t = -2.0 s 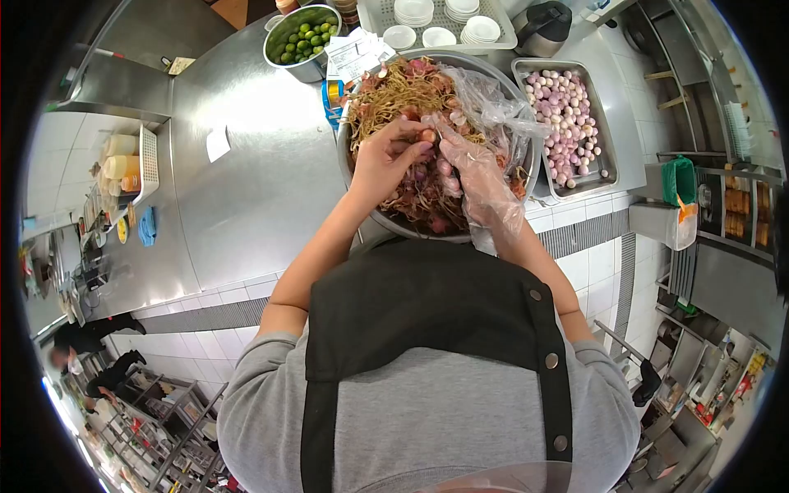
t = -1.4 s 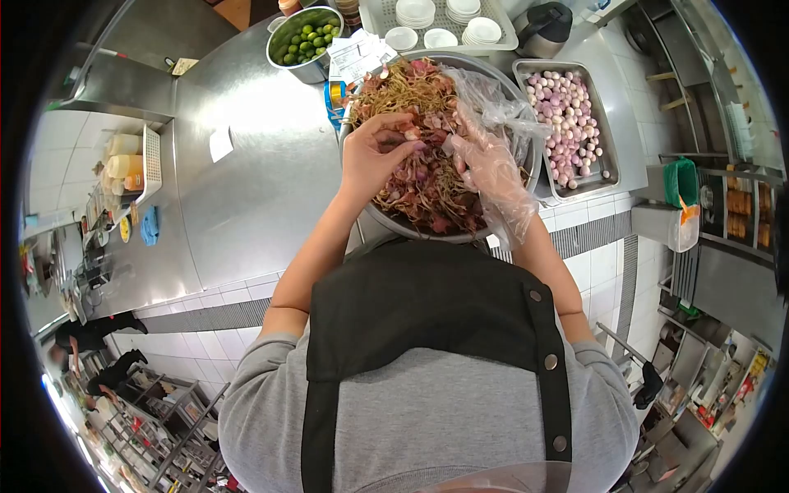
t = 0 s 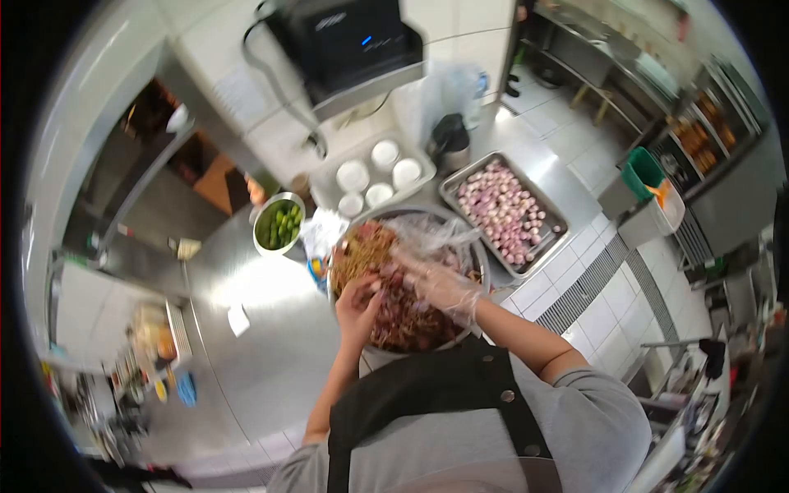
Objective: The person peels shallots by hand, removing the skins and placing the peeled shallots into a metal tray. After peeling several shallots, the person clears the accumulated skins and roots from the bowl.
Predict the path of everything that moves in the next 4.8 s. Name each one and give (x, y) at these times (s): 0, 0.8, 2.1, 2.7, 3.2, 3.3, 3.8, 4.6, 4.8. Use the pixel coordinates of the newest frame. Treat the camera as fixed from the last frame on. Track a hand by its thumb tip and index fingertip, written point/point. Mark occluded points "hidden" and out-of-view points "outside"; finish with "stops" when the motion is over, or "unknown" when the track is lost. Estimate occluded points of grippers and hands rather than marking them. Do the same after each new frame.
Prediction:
right hand: (408, 276)/(394, 254) (395, 290)/(381, 272) (395, 289)/(379, 276) (394, 279)/(380, 269) (391, 298)/(377, 271) (391, 299)/(377, 271) (390, 292)/(376, 273) (388, 295)/(374, 281) (385, 292)/(372, 282)

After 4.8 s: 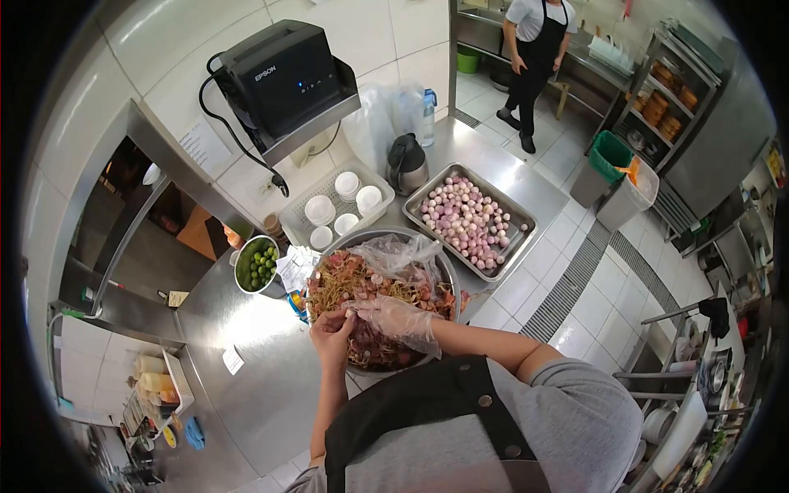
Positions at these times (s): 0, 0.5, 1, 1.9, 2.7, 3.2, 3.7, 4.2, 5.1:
small paring knife: hidden hidden hidden hidden hidden hidden hidden (359, 296) (353, 310)
right hand: (358, 314)/(346, 306) (356, 307)/(346, 304) (360, 311)/(346, 300) (356, 309)/(344, 303) (360, 304)/(350, 297) (363, 301)/(353, 284) (360, 316)/(343, 299) (363, 296)/(353, 279) (357, 314)/(343, 295)

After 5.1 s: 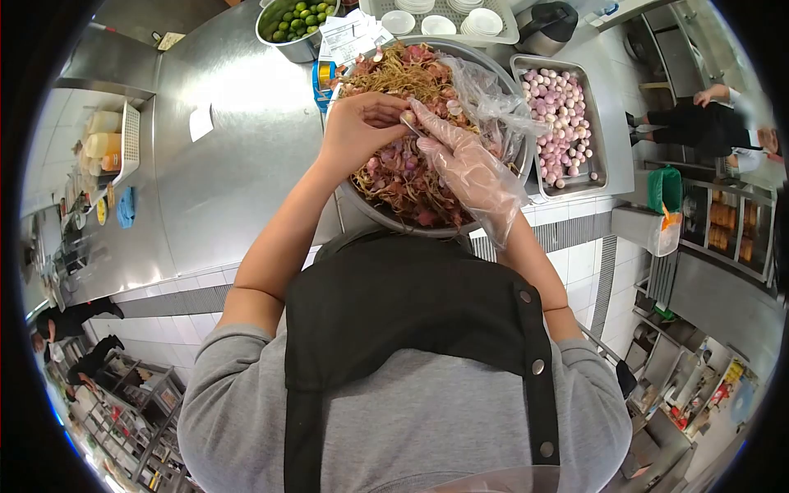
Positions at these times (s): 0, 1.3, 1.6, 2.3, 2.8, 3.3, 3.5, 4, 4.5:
small purple shallot: (407, 117) (409, 114) (411, 116) (392, 128) (387, 122) (398, 125) (388, 119) (448, 127) (596, 148)
left hand: (404, 124)/(406, 105) (411, 116)/(406, 103) (406, 117)/(403, 102) (389, 126)/(388, 114) (381, 122)/(381, 112) (394, 126)/(393, 115) (385, 122)/(384, 107) (434, 165)/(435, 108) (399, 144)/(406, 120)
right hand: (421, 139)/(414, 103) (428, 130)/(415, 101) (434, 142)/(416, 113) (411, 140)/(405, 105) (406, 140)/(395, 113) (413, 128)/(400, 109) (428, 129)/(413, 107) (443, 165)/(448, 156) (599, 141)/(594, 141)

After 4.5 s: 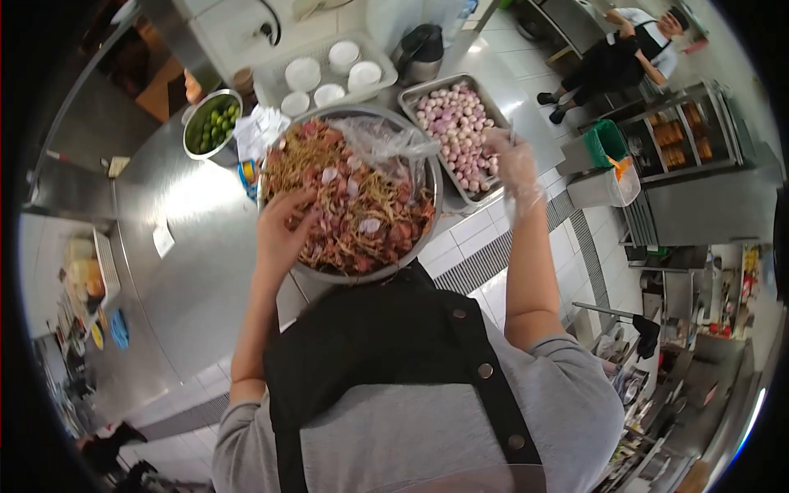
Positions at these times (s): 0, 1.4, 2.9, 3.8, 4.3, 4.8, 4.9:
small orange-skinned pale shallot: hidden (323, 176) (321, 181) (318, 180) (322, 182) (312, 181) (306, 186)
left hand: (313, 211)/(312, 189) (320, 185)/(317, 164) (321, 189)/(317, 170) (317, 183)/(313, 164) (322, 186)/(316, 176) (311, 185)/(308, 169) (312, 188)/(304, 173)
right hand: (487, 132)/(487, 134) (349, 186)/(343, 155) (336, 184)/(324, 172) (344, 185)/(330, 165) (335, 184)/(326, 172) (347, 176)/(343, 155) (342, 180)/(336, 150)

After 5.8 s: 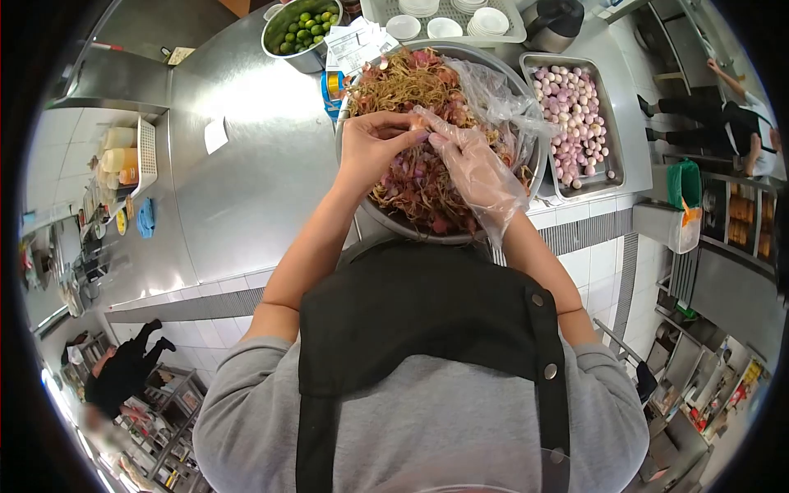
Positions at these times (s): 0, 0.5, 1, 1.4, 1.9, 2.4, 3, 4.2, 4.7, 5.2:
small orange-skinned pale shallot: (418, 124) (409, 121) (407, 134) (408, 132) (406, 122) (409, 129) (409, 122) (408, 124) (421, 130) (436, 141)
small paring knife: (428, 128) (440, 121) (420, 142) (421, 133) (423, 134) (422, 131) (420, 126) (425, 128) (445, 136) (451, 151)
left hand: (420, 132)/(417, 114) (409, 129)/(408, 106) (406, 142)/(403, 121) (410, 139)/(404, 121) (405, 129)/(404, 112) (411, 131)/(406, 124) (409, 123)/(406, 116) (404, 123)/(404, 112) (418, 134)/(419, 106) (432, 144)/(434, 126)
right hand: (431, 136)/(424, 106) (451, 130)/(444, 104) (422, 155)/(414, 118) (427, 141)/(416, 118) (424, 151)/(423, 108) (423, 137)/(414, 118) (420, 133)/(410, 116) (435, 127)/(422, 121) (452, 152)/(444, 107) (453, 162)/(442, 123)

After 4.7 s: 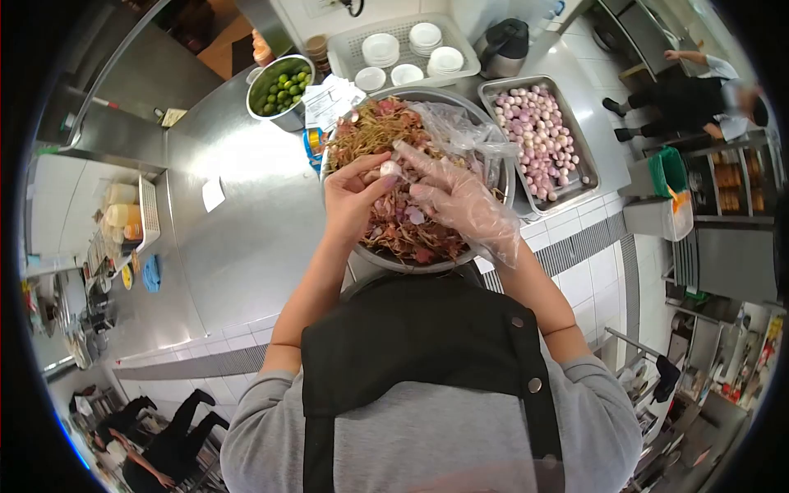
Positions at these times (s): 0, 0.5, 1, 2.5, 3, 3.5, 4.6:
small orange-skinned pale shallot: (390, 170) (404, 178) (411, 162) (403, 158) (365, 182) (426, 194) hidden
small paring knife: (408, 171) (417, 184) (427, 168) (424, 160) hidden hidden hidden
left hand: (387, 174)/(386, 150) (402, 182)/(401, 165) (409, 166)/(406, 148) (388, 161)/(382, 147) (365, 183)/(362, 166) (428, 203)/(418, 171) (389, 143)/(383, 138)
right hand: (415, 184)/(405, 146) (419, 193)/(406, 161) (435, 174)/(421, 149) (432, 169)/(417, 140) (432, 187)/(421, 170) (438, 203)/(441, 187) (553, 147)/(543, 133)

